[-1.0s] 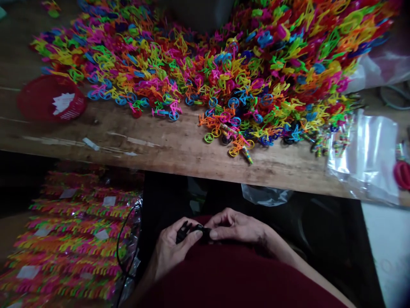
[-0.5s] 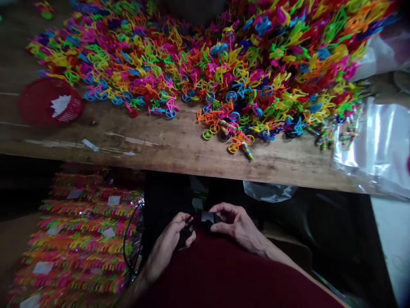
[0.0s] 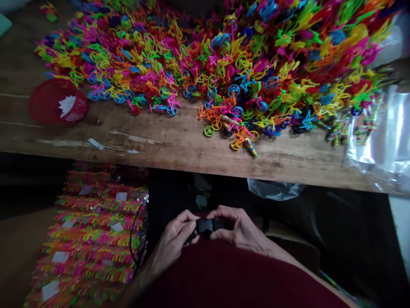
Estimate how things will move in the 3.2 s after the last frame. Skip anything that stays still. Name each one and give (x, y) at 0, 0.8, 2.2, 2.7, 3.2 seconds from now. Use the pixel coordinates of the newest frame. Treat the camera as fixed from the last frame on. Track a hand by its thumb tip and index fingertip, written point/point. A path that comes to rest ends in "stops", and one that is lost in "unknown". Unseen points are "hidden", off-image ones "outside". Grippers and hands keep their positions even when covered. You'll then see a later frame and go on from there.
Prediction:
left hand: (197, 220)/(199, 227) (203, 217)/(207, 226) unknown
right hand: (210, 238)/(207, 224) (217, 241)/(207, 206) unknown

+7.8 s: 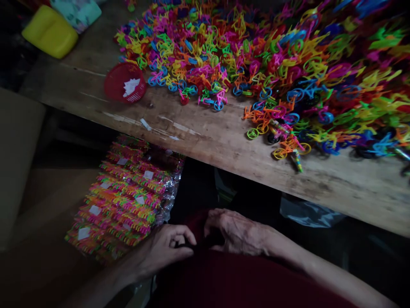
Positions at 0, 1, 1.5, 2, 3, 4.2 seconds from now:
left hand: (192, 251)/(192, 245) (196, 242)/(194, 245) (195, 242)/(185, 252) (193, 252)/(192, 254) (185, 246)/(182, 251) (181, 249)/(177, 253)
right hand: (213, 250)/(208, 239) (205, 238)/(204, 236) (205, 242)/(203, 233) (203, 245)/(202, 241) (207, 257)/(202, 251) (197, 252)/(204, 252)

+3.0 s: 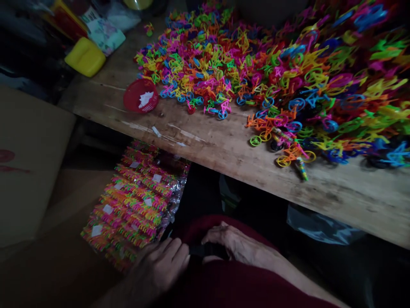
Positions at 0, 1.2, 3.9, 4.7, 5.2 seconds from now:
left hand: (185, 246)/(183, 251) (181, 249)/(178, 252) (172, 266)/(177, 267) (179, 262)/(180, 258) (187, 263)/(185, 259)
right hand: (206, 259)/(202, 253) (197, 254)/(204, 254) (220, 244)/(216, 248) (212, 266)/(196, 261) (199, 290)/(192, 259)

